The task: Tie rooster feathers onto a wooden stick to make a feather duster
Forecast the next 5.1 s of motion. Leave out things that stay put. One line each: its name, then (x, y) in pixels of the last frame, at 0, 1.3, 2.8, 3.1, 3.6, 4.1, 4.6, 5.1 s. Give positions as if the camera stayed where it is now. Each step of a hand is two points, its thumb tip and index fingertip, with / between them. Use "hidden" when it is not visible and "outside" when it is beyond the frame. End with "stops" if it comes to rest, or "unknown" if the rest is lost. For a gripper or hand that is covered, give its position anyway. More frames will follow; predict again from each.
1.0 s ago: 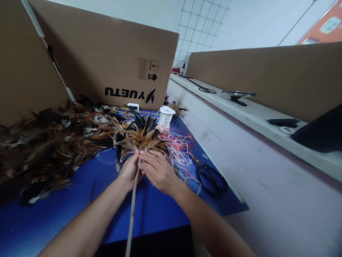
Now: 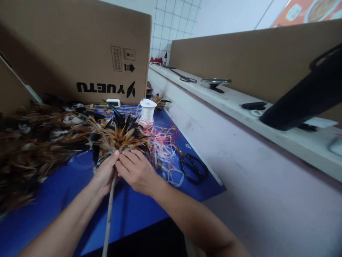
wooden stick with rooster feathers: (118, 148) (104, 144) (101, 146) (101, 146) (101, 145) (99, 145) (101, 145) (102, 145)
tangle of red and white strings: (162, 146) (158, 144) (157, 148) (156, 145) (152, 146) (152, 146) (160, 147) (161, 148)
short white plastic strip: hidden hidden hidden hidden (166, 119) (192, 71) hidden hidden
left hand: (124, 153)/(123, 155) (108, 146)/(105, 153) (105, 144)/(102, 153) (104, 144)/(102, 154) (105, 144)/(102, 153) (104, 143)/(102, 152) (105, 144)/(102, 153) (107, 144)/(105, 154)
right hand: (119, 173)/(116, 163) (171, 132)/(169, 135) (167, 150)/(166, 155) (160, 156)/(162, 160) (177, 105)/(179, 104) (197, 69)/(202, 69) (173, 131)/(168, 131) (169, 131)/(167, 133)

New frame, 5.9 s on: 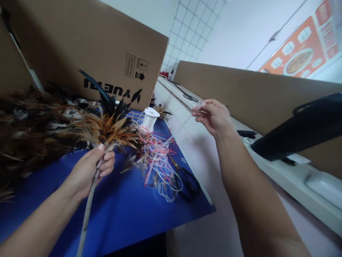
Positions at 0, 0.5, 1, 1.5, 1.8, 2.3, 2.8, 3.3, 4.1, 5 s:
short white plastic strip: (191, 116) (217, 90) (191, 134) hidden hidden hidden hidden hidden hidden hidden
right hand: (199, 107)/(203, 105) (233, 76)/(242, 73) (189, 121)/(188, 119) (158, 137)/(157, 136) (157, 132)/(158, 133) (158, 136)/(158, 136) (165, 124)/(165, 128) (151, 137)/(157, 140) (171, 120)/(173, 122) (179, 117)/(183, 111)

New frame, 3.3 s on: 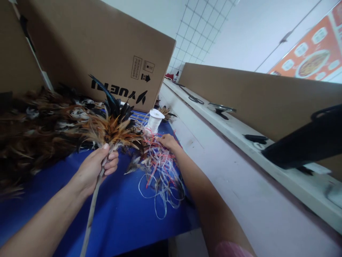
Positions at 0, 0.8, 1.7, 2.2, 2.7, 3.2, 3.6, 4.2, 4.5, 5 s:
red plastic string: (171, 136) (171, 134) (177, 135) (176, 146) hidden hidden hidden hidden hidden hidden
right hand: (155, 139)/(162, 142) (176, 122)/(179, 124) (186, 119)/(190, 113) (181, 136)/(175, 130) (175, 170)/(176, 172) (189, 150)/(190, 152) (220, 107)/(221, 112) (174, 142)/(174, 143) (163, 154)/(160, 154) (170, 199)/(165, 191)

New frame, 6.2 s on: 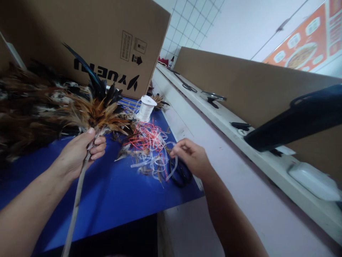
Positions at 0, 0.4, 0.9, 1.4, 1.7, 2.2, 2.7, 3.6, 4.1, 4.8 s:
wooden stick with rooster feathers: (95, 131) (95, 132) (97, 133) (104, 136) (105, 138) (109, 141) (111, 145) (114, 147) stops
long white plastic string: (172, 158) (196, 117) (146, 141) (121, 146) (118, 154) (116, 156) (119, 154) (120, 153) (120, 154) (119, 157)
left hand: (98, 132)/(95, 138) (98, 132)/(95, 138) (102, 133)/(97, 139) (108, 135)/(103, 144) (111, 138)/(107, 147) (116, 141)/(114, 149) (118, 144)/(115, 153) (120, 147)/(117, 157) stops
right hand: (174, 148)/(174, 151) (195, 116)/(199, 112) (149, 139)/(144, 139) (126, 146)/(125, 152) (126, 149)/(124, 153) (124, 153)/(122, 156) (129, 148)/(128, 150) (124, 154)/(123, 149) (125, 151)/(123, 154) (122, 154)/(119, 156)

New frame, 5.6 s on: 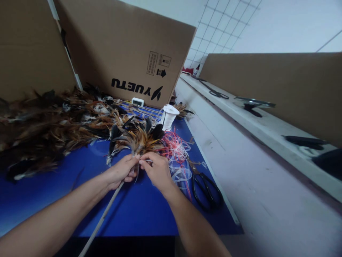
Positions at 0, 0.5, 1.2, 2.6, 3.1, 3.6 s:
wooden stick with rooster feathers: (137, 153) (138, 153) (149, 156) (95, 157) (95, 142) (95, 126)
long white plastic string: (139, 163) (140, 162) (153, 167) (128, 157) (123, 160) (118, 163)
left hand: (143, 154)/(140, 165) (143, 156)/(139, 163) (146, 167)/(140, 168) (68, 157)/(81, 160) unknown
right hand: (141, 161)/(140, 161) (143, 160)/(139, 161) (160, 167)/(162, 173) (174, 152)/(165, 157) unknown

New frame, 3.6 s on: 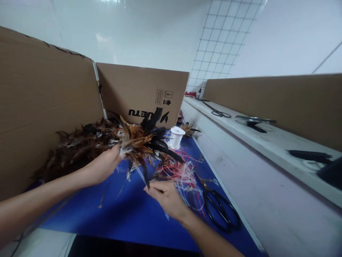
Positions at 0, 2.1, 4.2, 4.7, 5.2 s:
wooden stick with rooster feathers: (126, 148) (132, 164) (144, 159) stops
long white plastic string: (140, 173) (161, 205) (146, 177) (153, 198) (151, 196)
left hand: (125, 153)/(123, 155) (130, 171)/(132, 170) (145, 163)/(140, 170) (145, 164)/(141, 170) (144, 165)/(141, 171)

